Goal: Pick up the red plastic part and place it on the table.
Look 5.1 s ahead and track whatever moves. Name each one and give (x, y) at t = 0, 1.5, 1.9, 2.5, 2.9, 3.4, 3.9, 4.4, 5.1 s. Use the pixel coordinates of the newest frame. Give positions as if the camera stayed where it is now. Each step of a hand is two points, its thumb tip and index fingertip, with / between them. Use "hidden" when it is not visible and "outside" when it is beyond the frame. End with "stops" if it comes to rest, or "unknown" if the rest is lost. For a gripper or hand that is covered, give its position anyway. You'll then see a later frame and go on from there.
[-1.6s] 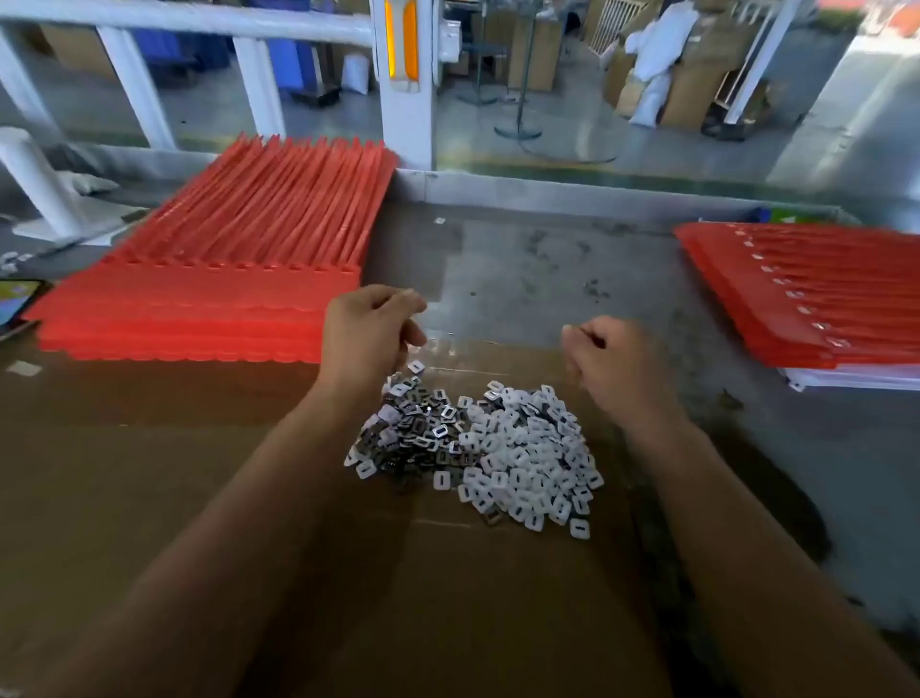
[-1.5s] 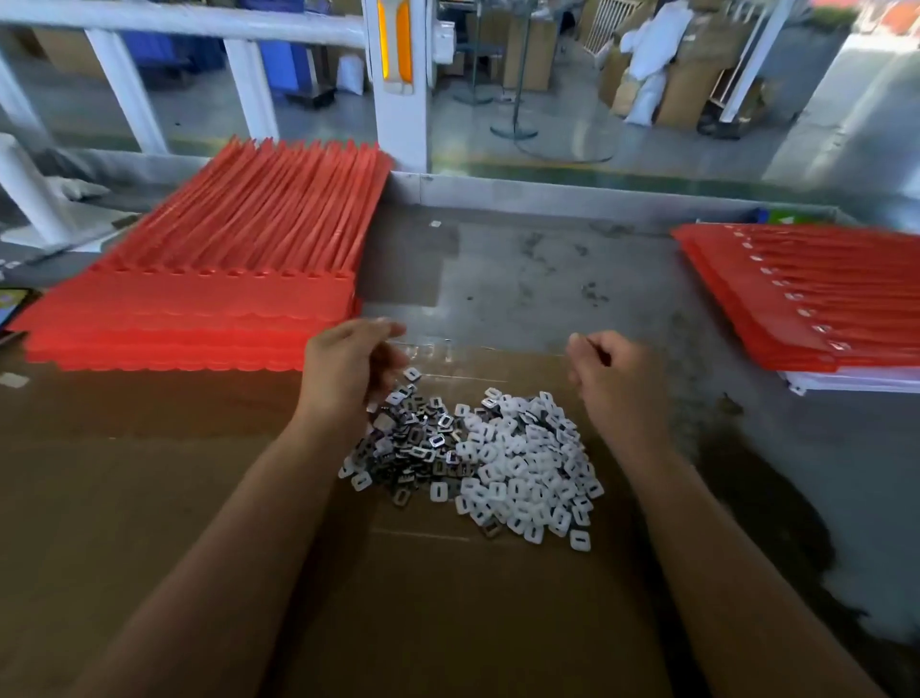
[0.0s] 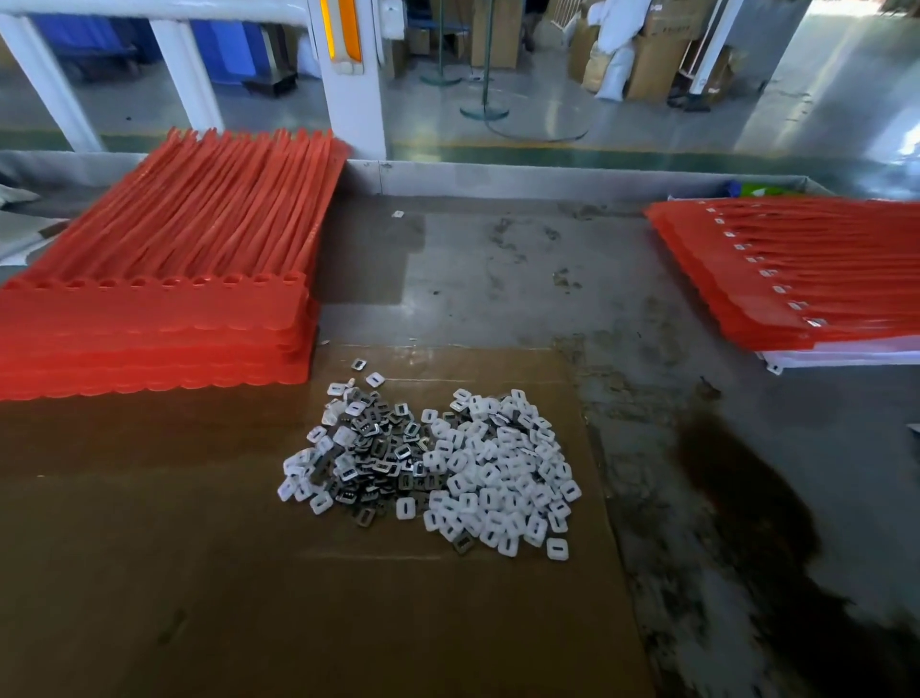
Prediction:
red plastic seal strip: (187, 245) (187, 245) (187, 245) (187, 245) (187, 245) (194, 243) (220, 263) (412, 251) (494, 262)

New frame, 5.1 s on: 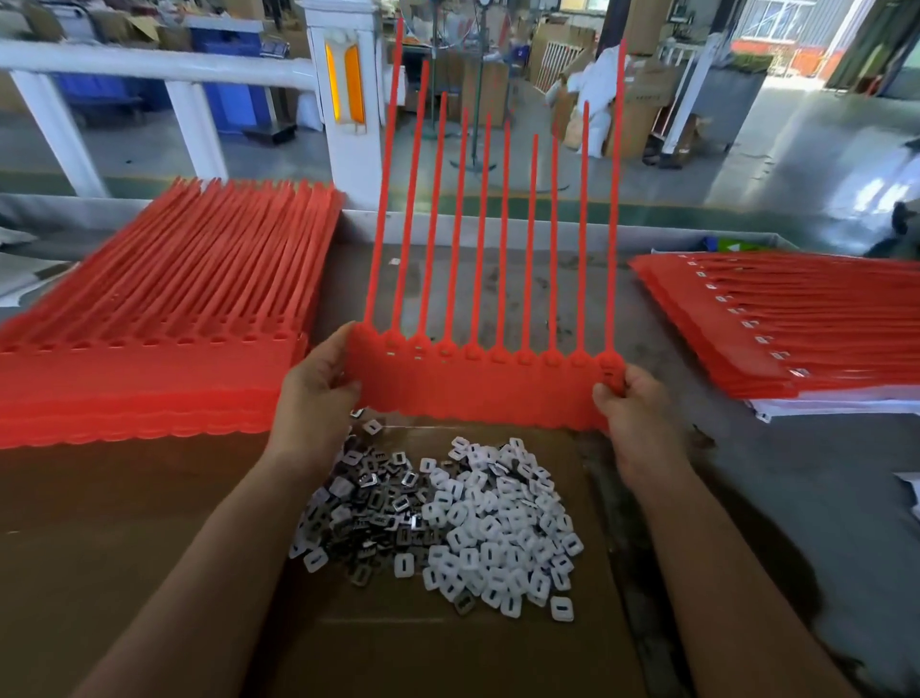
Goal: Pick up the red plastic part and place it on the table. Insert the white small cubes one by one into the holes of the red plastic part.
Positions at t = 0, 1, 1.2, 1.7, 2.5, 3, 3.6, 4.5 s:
red plastic seal strip: (489, 309) (486, 331) (491, 332) (486, 333) (486, 333) (483, 340) stops
small square metal insert: hidden hidden hidden hidden hidden hidden (411, 448) (415, 390)
left hand: (355, 395)/(392, 324) (314, 419)/(334, 346) (337, 420)/(361, 361) (351, 426)/(377, 387) (345, 427)/(385, 392) (404, 417)/(394, 391) (390, 423)/(392, 388) (394, 424)/(397, 410)
right hand: (591, 384)/(576, 367) (526, 397)/(515, 372) (530, 398)/(523, 370) (532, 400)/(520, 371) (535, 405)/(513, 381) (547, 406)/(517, 389) (410, 440)/(406, 436) (407, 398)/(404, 379)

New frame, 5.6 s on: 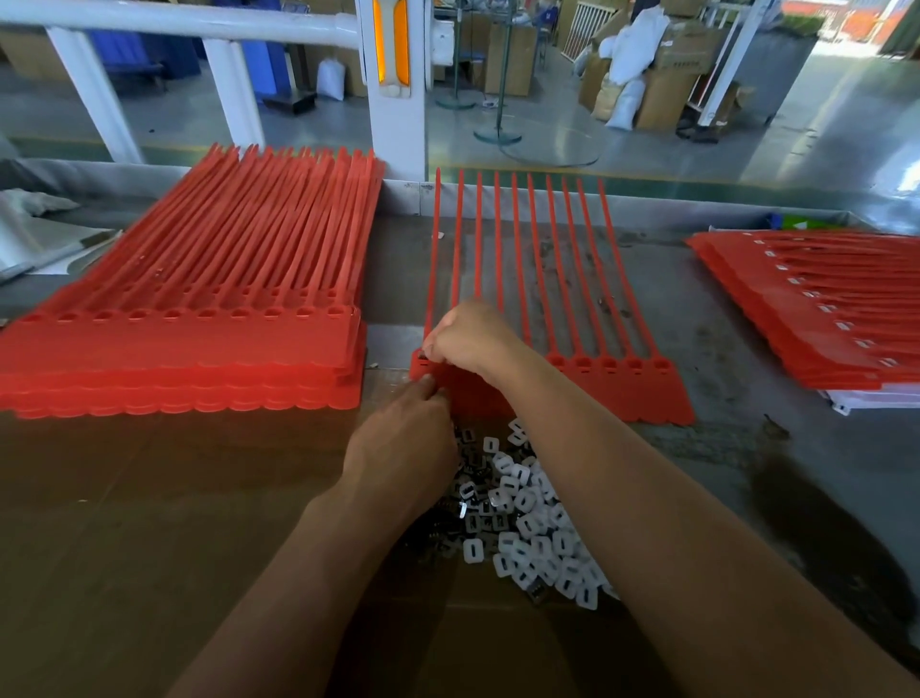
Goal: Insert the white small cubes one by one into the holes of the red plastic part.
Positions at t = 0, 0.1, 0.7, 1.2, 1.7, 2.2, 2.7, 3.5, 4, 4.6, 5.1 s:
small square metal insert: hidden hidden hidden hidden hidden (469, 430) (472, 406) (451, 343) (451, 353) stops
right hand: (430, 347)/(430, 341) (430, 344)/(429, 336) (432, 339)/(426, 335) (470, 436)/(475, 425) (472, 432)/(481, 427) (473, 425)/(478, 425) (468, 400)/(456, 393) (448, 342)/(444, 335) (456, 348)/(456, 347) (448, 348)/(465, 340) (470, 396)/(462, 386)

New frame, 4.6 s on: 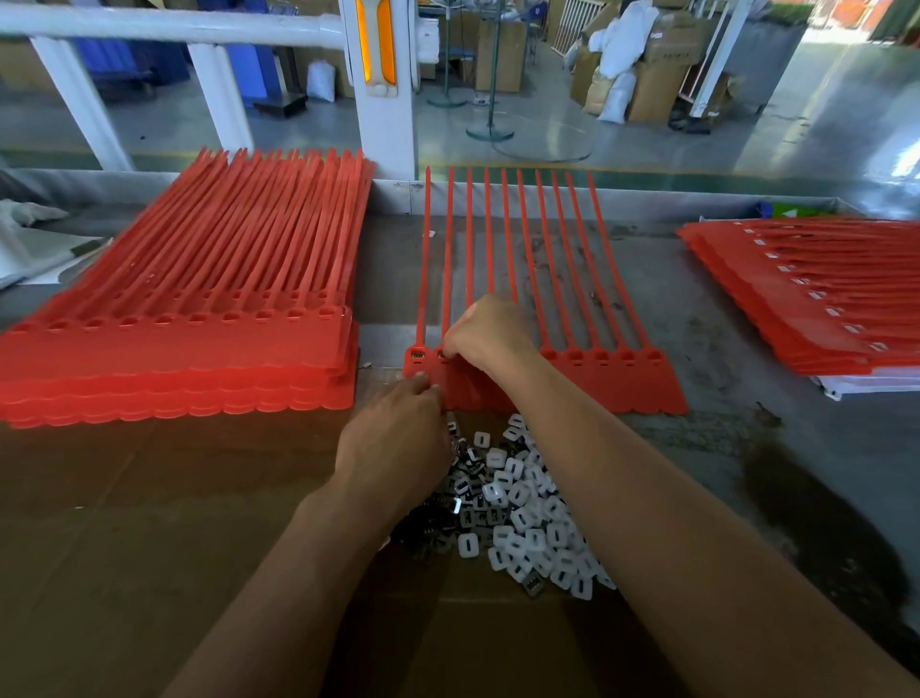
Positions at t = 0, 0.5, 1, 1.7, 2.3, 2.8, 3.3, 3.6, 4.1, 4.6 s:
small square metal insert: hidden hidden hidden (464, 440) (477, 420) (490, 354) (471, 352) stops
right hand: (441, 346)/(458, 337) (462, 392)/(455, 383) (458, 457)/(463, 443) (452, 442)/(459, 442) (465, 416)/(464, 422) (480, 360)/(482, 359) (481, 347)/(476, 355) (475, 348)/(472, 346) (453, 389)/(446, 374) (449, 448)/(465, 439)

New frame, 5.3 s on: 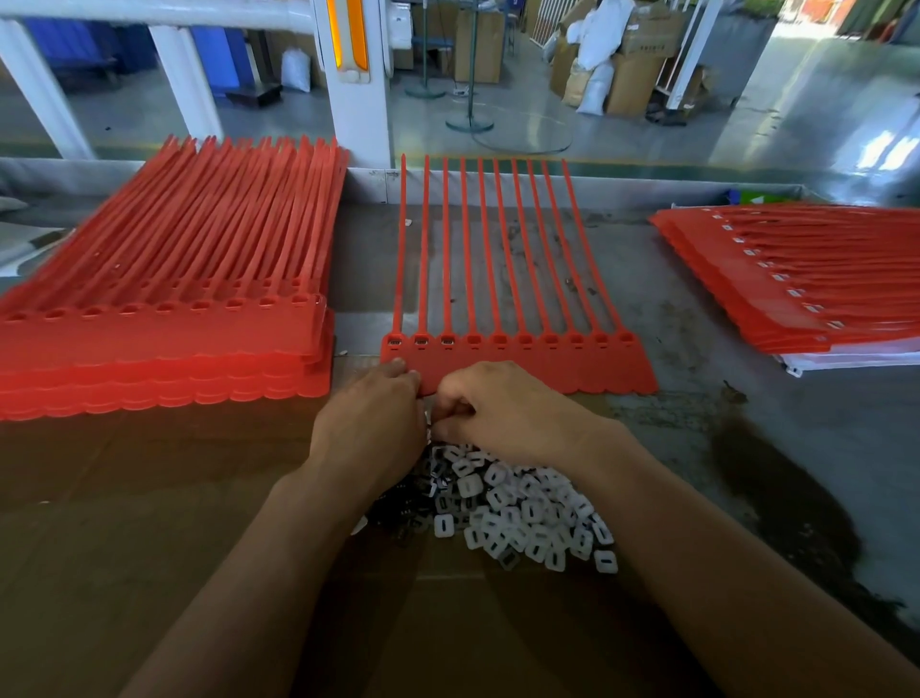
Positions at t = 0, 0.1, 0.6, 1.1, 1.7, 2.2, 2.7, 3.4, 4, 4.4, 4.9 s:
small square metal insert: (433, 419) (435, 417) (472, 384) (485, 325) (473, 337) stops
small square metal insert: hidden hidden hidden hidden hidden hidden hidden hidden (433, 416) (441, 380) (510, 331)
right hand: (423, 421)/(428, 422) (427, 419)/(432, 422) (466, 386)/(453, 379) (489, 323)/(475, 322) (477, 329)/(477, 328) (478, 329)/(475, 324) (430, 428)/(439, 414) (431, 416)/(435, 406) (436, 413)/(428, 407) (438, 373)/(430, 383) (506, 337)/(506, 325)

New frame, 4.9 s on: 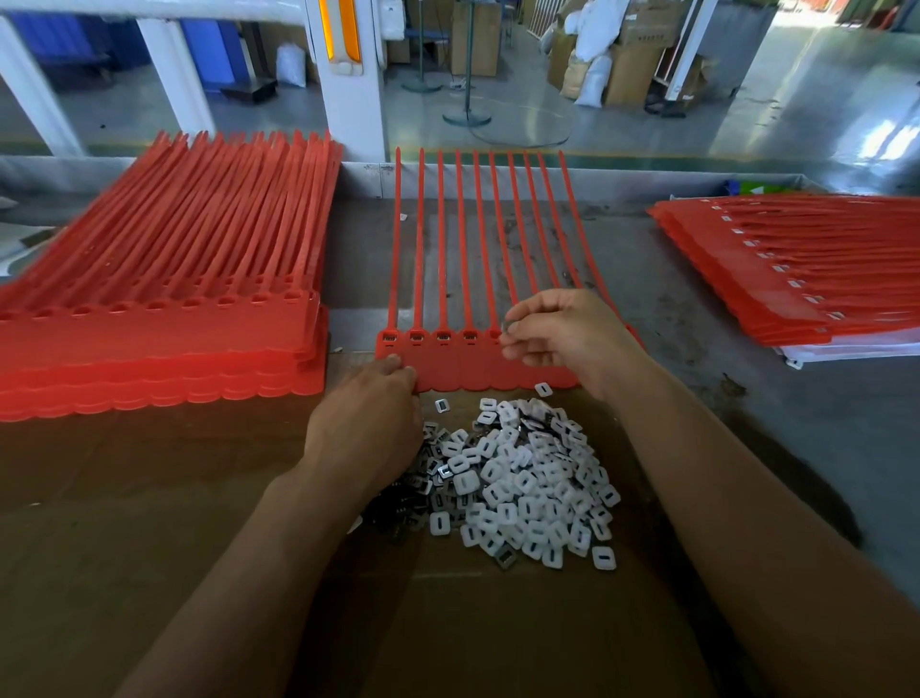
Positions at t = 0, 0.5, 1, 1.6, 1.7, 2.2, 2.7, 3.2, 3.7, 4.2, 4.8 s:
small square metal insert: (441, 406) (441, 406) (441, 406) (441, 406) (441, 406) (442, 406) (480, 344) (524, 332) stops
left hand: (414, 382)/(415, 372) (414, 382)/(415, 371) (415, 382)/(416, 371) (415, 380)/(418, 372) (414, 382)/(417, 377) (411, 386)/(417, 379) (412, 384)/(416, 379) (414, 385)/(415, 373) (415, 384)/(416, 374) (413, 384)/(416, 375) (414, 379)/(415, 393)
right hand: (504, 334)/(503, 322) (499, 327)/(488, 330) (502, 331)/(504, 333) (463, 349)/(458, 344) (438, 392)/(435, 386) (449, 388)/(450, 386) (481, 340)/(473, 340) (534, 326)/(526, 340) (528, 321)/(527, 327) (474, 337)/(469, 340) (409, 424)/(435, 422)

